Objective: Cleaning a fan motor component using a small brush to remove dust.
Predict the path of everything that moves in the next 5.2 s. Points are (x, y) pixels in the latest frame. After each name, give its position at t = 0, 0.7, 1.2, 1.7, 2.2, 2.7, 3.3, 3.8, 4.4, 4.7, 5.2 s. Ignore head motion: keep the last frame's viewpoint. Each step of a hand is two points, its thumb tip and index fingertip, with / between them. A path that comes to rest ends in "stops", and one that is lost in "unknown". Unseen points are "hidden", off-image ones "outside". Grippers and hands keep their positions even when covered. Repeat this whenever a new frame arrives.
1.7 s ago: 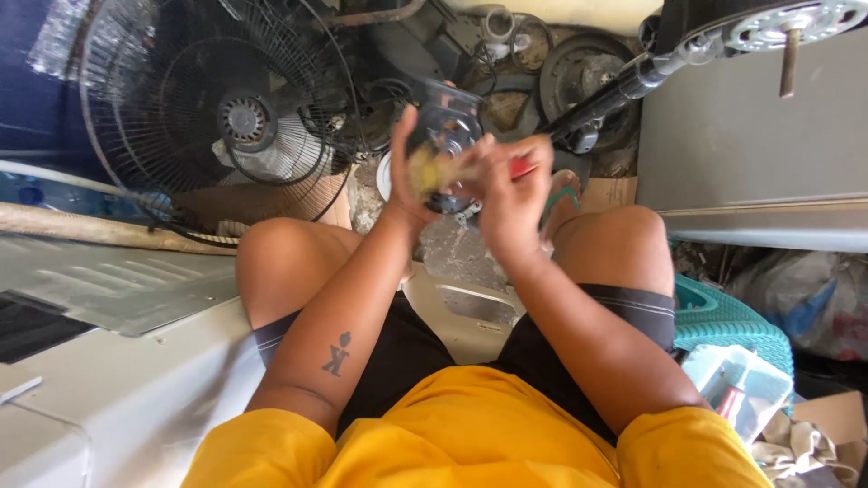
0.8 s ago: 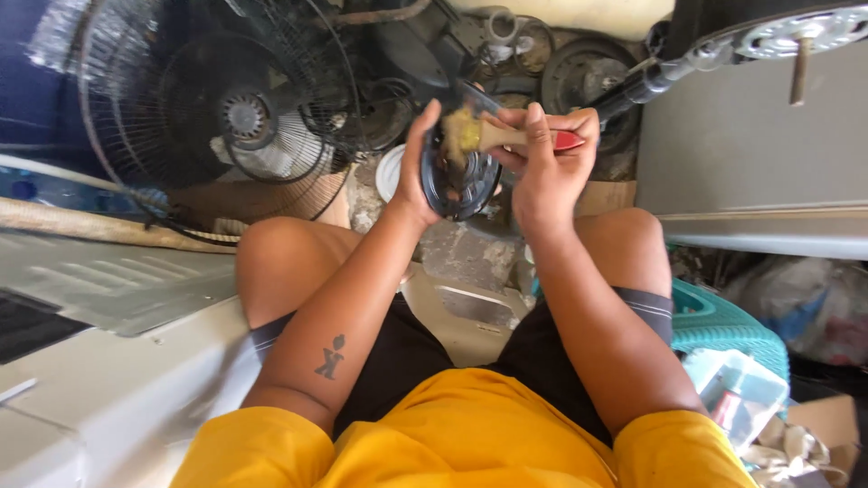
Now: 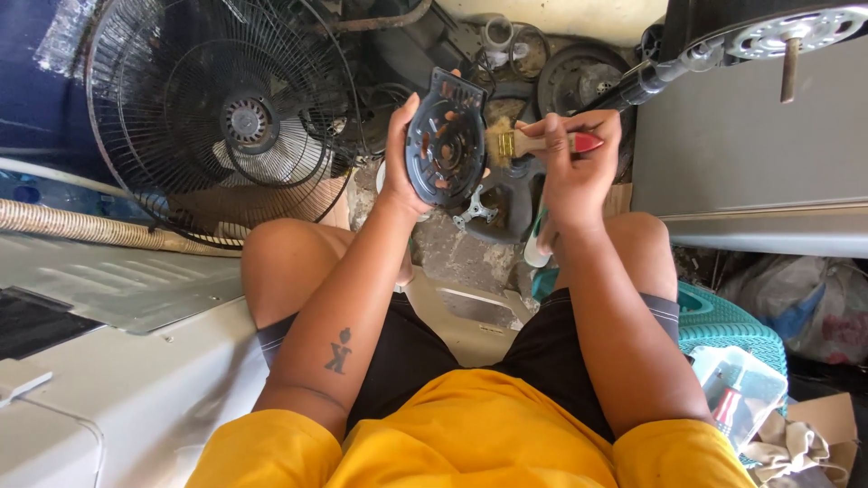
black round vented motor cover: (446, 142) (434, 141) (422, 135) (431, 138) (429, 136) (429, 139) (432, 132) (425, 138) (461, 163) (463, 160) (468, 185)
small wooden brush with red tip: (540, 142) (485, 174) (475, 183) (511, 147) (478, 180) (489, 165) (474, 190) (477, 183) (510, 159) (485, 183) (512, 149)
left hand: (417, 99)/(465, 93) (405, 102)/(434, 74) (386, 101)/(417, 71) (397, 100)/(429, 70) (396, 102)/(427, 72) (397, 103)/(431, 71) (400, 110)/(422, 69) (388, 105)/(418, 72) (446, 104)/(485, 98) (459, 96)/(486, 123) (475, 99)/(502, 130)
right hand: (555, 122)/(568, 129) (493, 146)/(507, 159) (483, 156)/(493, 166) (520, 127)/(531, 141) (476, 160)/(491, 168) (487, 154)/(495, 163) (479, 174)/(495, 179) (477, 166)/(483, 163) (490, 156)/(497, 147) (460, 184)/(467, 175) (493, 149)/(496, 146)

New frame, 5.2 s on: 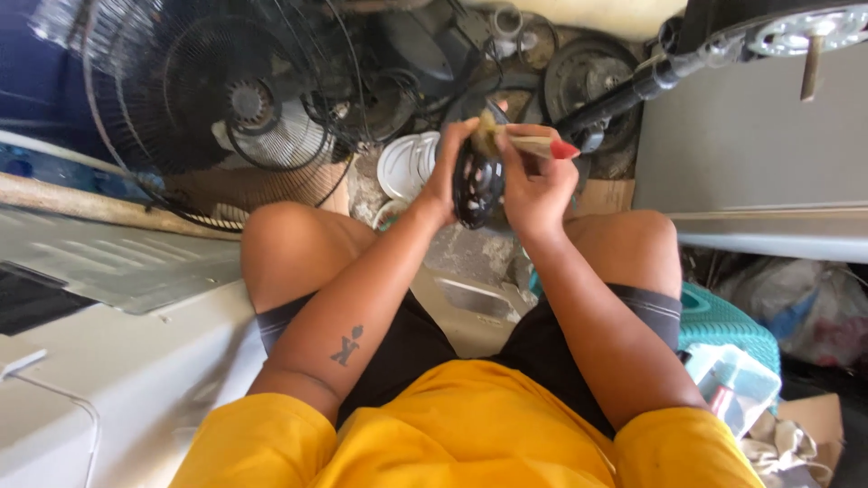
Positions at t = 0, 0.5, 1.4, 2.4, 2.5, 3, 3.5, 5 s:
black round vented motor cover: (476, 176) (478, 175) (470, 170) (465, 178) (475, 177) (462, 145) (471, 177) (466, 182)
small wooden brush with red tip: (523, 141) (521, 149) (499, 170) (497, 168) (528, 137) (581, 127) (494, 169) (500, 164)
left hand: (488, 87)/(514, 121) (475, 120)/(493, 149) (475, 110)/(499, 141) (479, 107)/(497, 129) (481, 121)/(505, 138) (434, 84)/(495, 59) (468, 117)/(504, 113) (476, 127)/(500, 121)
right hand: (504, 140)/(508, 137) (489, 153)/(499, 146) (473, 167)/(480, 168) (487, 161)/(478, 174) (521, 130)/(514, 139) (562, 115)/(571, 111) (474, 168)/(479, 157) (480, 165)/(480, 158)

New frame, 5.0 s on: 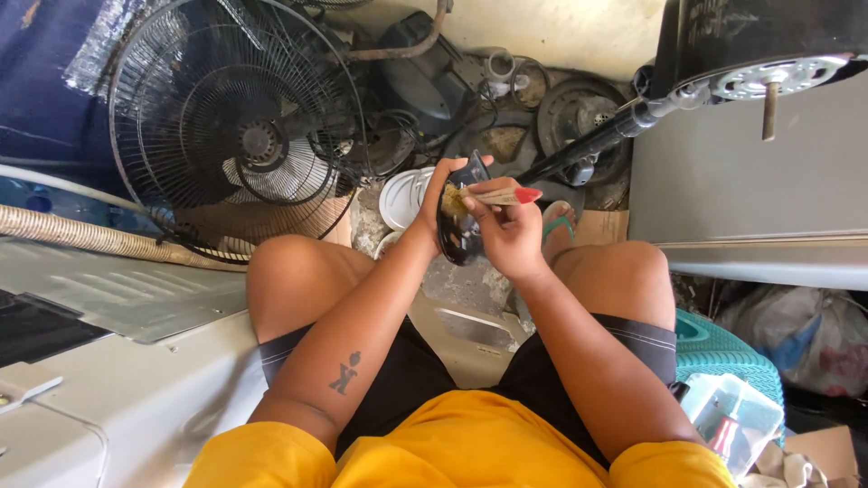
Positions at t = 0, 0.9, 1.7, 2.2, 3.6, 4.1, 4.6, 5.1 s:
black round vented motor cover: (461, 214) (452, 208) (462, 213) (450, 198) (442, 190) (467, 218) (465, 210) (445, 189)
small wooden brush with red tip: (490, 198) (481, 194) (495, 191) (480, 208) (465, 221) (506, 181) (498, 191) (504, 199)
left hand: (469, 163)/(492, 157) (450, 145)/(473, 153) (467, 160)/(485, 156) (447, 150)/(461, 147) (448, 149)/(459, 142) (473, 168)/(484, 171) (457, 144)/(466, 145) (421, 134)/(431, 126)
right hand: (471, 199)/(471, 192) (461, 191)/(460, 189) (472, 187)/(472, 182) (455, 219)/(459, 209) (440, 230)/(444, 222) (488, 184)/(492, 175) (474, 197)/(481, 190) (489, 207)/(493, 199)

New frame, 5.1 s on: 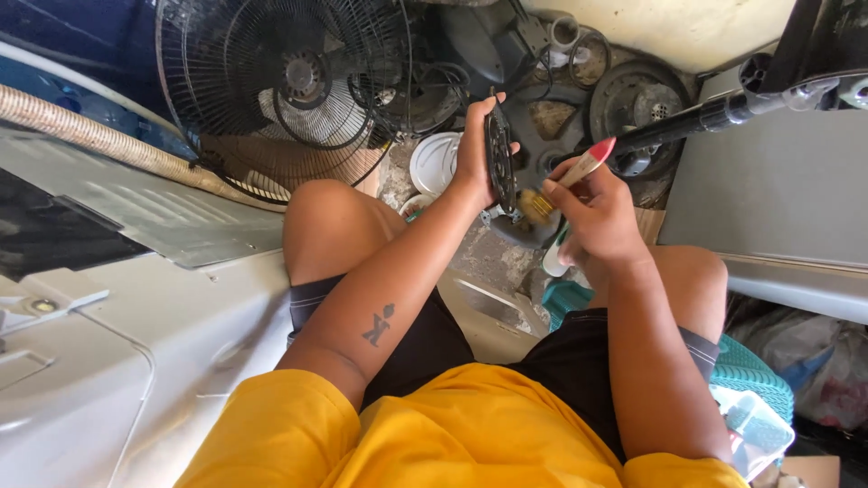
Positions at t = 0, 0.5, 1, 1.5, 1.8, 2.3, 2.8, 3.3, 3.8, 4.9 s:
black round vented motor cover: (500, 159) (528, 173) (511, 163) (501, 154) (500, 157) (518, 171) (500, 155) (506, 174) (507, 165) (528, 153)
small wooden brush with red tip: (567, 179) (611, 145) (558, 168) (541, 186) (542, 189) (589, 160) (530, 190) (565, 165) (544, 187) (547, 201)
left hand: (490, 95)/(497, 88) (540, 113)/(566, 96) (507, 100)/(534, 87) (493, 101)/(517, 85) (497, 106)/(517, 91) (532, 122)/(553, 103) (500, 110)/(522, 86) (513, 121)/(544, 106) (511, 114)/(543, 96) (526, 103)/(569, 79)
right hand: (549, 185)/(554, 178) (585, 137)/(595, 136) (540, 162)/(541, 169) (534, 183)/(527, 186) (518, 184)/(525, 185) (577, 150)/(580, 150) (525, 192)/(517, 181) (561, 162)/(555, 170) (537, 184)/(530, 191) (538, 210)/(539, 218)

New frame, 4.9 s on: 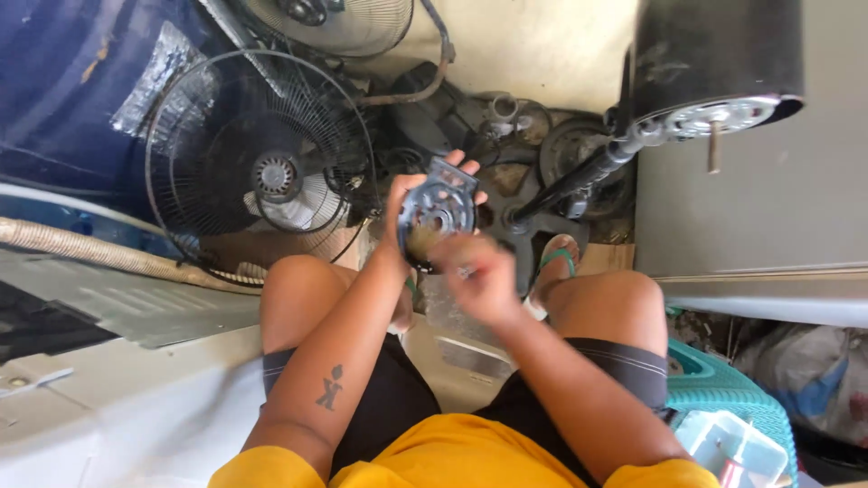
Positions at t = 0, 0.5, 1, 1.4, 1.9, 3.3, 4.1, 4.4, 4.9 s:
black round vented motor cover: (438, 216) (486, 193) (482, 193) (455, 177) (463, 192) (452, 204) (456, 204) (458, 219) (447, 203)
small wooden brush with red tip: (441, 253) (546, 220) (528, 240) (488, 250) (525, 197) (498, 210) (494, 213) (504, 216) (478, 234)
left hand: (422, 178)/(457, 152) (465, 153)/(502, 103) (469, 154)/(495, 115) (428, 145)/(457, 98) (453, 156)/(480, 115) (439, 156)/(457, 130) (451, 160)/(473, 132) (460, 150)/(485, 148) (441, 158)/(461, 141)
right hand: (434, 263)/(438, 269) (573, 231)/(530, 224) (512, 250)/(508, 251) (475, 260)/(471, 261) (513, 190)/(512, 188) (490, 207)/(484, 203) (475, 206)/(475, 201) (491, 207)/(490, 205) (473, 241)/(463, 239)

